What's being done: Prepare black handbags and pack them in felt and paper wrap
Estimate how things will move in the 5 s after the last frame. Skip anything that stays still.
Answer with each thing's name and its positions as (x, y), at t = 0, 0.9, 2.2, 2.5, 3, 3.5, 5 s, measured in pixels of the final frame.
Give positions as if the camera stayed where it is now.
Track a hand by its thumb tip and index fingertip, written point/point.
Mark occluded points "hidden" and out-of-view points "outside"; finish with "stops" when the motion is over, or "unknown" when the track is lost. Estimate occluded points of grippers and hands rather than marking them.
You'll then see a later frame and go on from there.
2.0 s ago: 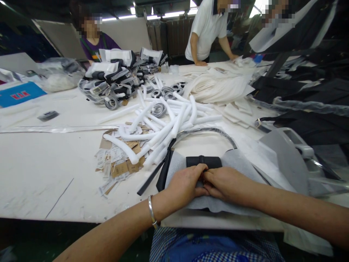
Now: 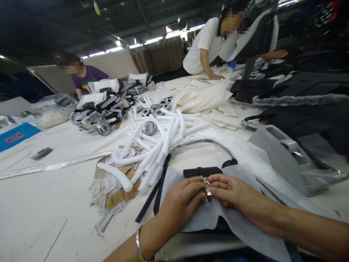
left hand: (204, 195)/(210, 186) (206, 192)/(211, 198) (202, 191)/(205, 191) (203, 188)/(207, 188) (203, 185)/(207, 185) (203, 185)/(207, 187) (213, 189)/(210, 165)
right hand: (206, 188)/(205, 185) (211, 198)/(210, 189) (211, 201)/(207, 190) (212, 196)/(210, 192) (208, 185)/(209, 194) (210, 188)/(211, 182) (212, 172)/(214, 178)

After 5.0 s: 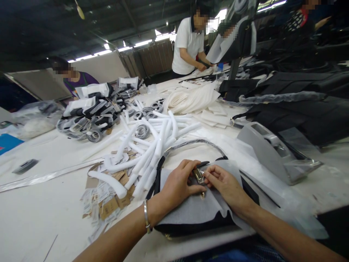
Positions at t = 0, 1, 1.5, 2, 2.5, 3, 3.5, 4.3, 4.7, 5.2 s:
translucent white wrapping sheet: (203, 200) (204, 201) (205, 198) (215, 192) (212, 194) (204, 201) (205, 203) (207, 203) (207, 203) (204, 202)
left hand: (205, 187)/(202, 164) (200, 187)/(203, 166) (205, 190)/(201, 175) (203, 192)/(199, 174) (201, 189)/(200, 173) (203, 192)/(198, 176) (203, 194)/(201, 189) (202, 187)/(201, 189) (201, 187)/(201, 190) (194, 185)/(196, 190)
right hand: (203, 171)/(206, 177) (206, 180)/(200, 179) (208, 188)/(205, 196) unknown

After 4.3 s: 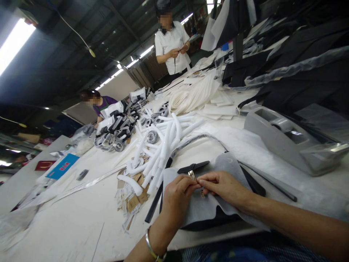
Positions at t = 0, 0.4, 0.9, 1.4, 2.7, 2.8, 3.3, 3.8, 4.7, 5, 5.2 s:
black handbag: (203, 195) (204, 195) (203, 196) (204, 196) (208, 190) (207, 190) stops
translucent white wrapping sheet: (204, 199) (204, 198) (202, 198) (200, 199) (199, 193) (198, 191) (200, 189) (205, 191) (200, 182) (198, 179) (196, 178)
left hand: (199, 184)/(198, 186) (198, 184)/(198, 186) (192, 182)/(193, 187) (180, 173)/(179, 175) (215, 227)/(212, 200) (209, 223)/(209, 200) (192, 219)/(201, 204) (197, 225)/(206, 212) unknown
right hand: (197, 180)/(196, 188) (196, 174)/(196, 184) (187, 171)/(195, 183) (190, 171)/(199, 183) (189, 176)/(200, 185) (196, 184)/(199, 183) (232, 210)/(205, 200) (232, 235)/(211, 206) unknown

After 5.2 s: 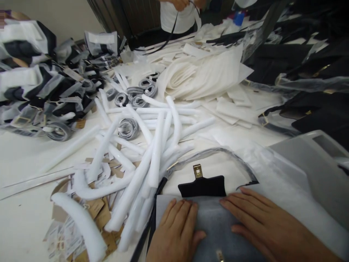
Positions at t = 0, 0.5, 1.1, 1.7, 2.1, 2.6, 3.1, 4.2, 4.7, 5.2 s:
black handbag: (214, 237) (213, 236) (215, 245) (216, 248) (217, 250) (218, 247) (218, 247) (215, 240) (217, 236) (217, 236)
translucent white wrapping sheet: (215, 235) (215, 236) (222, 257) outside outside outside stops
white rectangular felt pad: hidden hidden hidden hidden hidden hidden hidden hidden (230, 114) (246, 143)
left hand: (206, 232)/(198, 205) (198, 210)/(198, 196) outside/(214, 235) outside/(217, 242) outside/(213, 251) outside outside outside unknown
right hand: (234, 221)/(220, 206) (229, 201)/(216, 193) outside/(223, 218) (208, 195)/(200, 165) outside outside (220, 260)/outside outside (233, 122)/(235, 114) (268, 159)/(251, 149)

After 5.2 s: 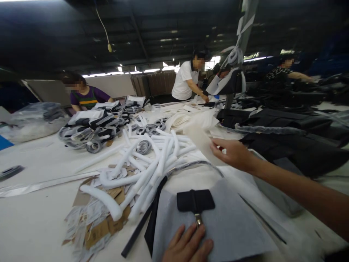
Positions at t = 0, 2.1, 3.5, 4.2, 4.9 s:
white rectangular felt pad: (204, 144) (211, 226) (205, 225) (203, 220) (204, 223)
white foam tube: hidden (160, 149) hidden outside (188, 176)
left hand: outside/(213, 245) (213, 244)/(215, 234) (190, 255)/(212, 231) (201, 249)/(210, 226) (203, 243)/(211, 225)
right hand: (211, 148)/(209, 148) (169, 148)/(161, 142) outside outside outside/(273, 260)

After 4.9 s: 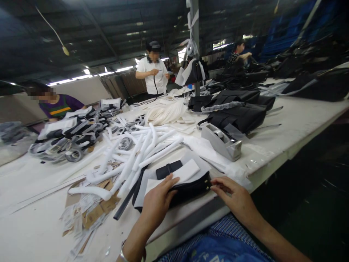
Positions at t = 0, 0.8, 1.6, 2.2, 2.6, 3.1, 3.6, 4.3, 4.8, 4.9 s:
black handbag: (173, 184) (175, 184) (174, 186) (174, 184) (175, 184) (180, 186) (181, 188) (178, 188) (173, 188) (173, 186)
translucent white wrapping sheet: (172, 178) (173, 176) (173, 177) (173, 175) (174, 174) (187, 169) (185, 169) (187, 169) (184, 169) (183, 166)
white rectangular felt pad: (173, 179) (173, 178) (173, 178) (173, 176) (176, 176) (180, 177) (180, 177) (179, 178) (173, 178) (167, 182)
left hand: (173, 191)/(178, 179) (172, 191)/(178, 178) (172, 191)/(178, 178) (173, 191)/(178, 178) (175, 192)/(179, 179) (174, 193)/(180, 180) (174, 193)/(179, 180) (171, 187)/(177, 182) (164, 187)/(166, 181) (136, 182)/(140, 177)
right hand: (213, 187)/(212, 183) (209, 214)/(210, 216) (210, 191)/(206, 188) (228, 196)/(223, 197) unknown

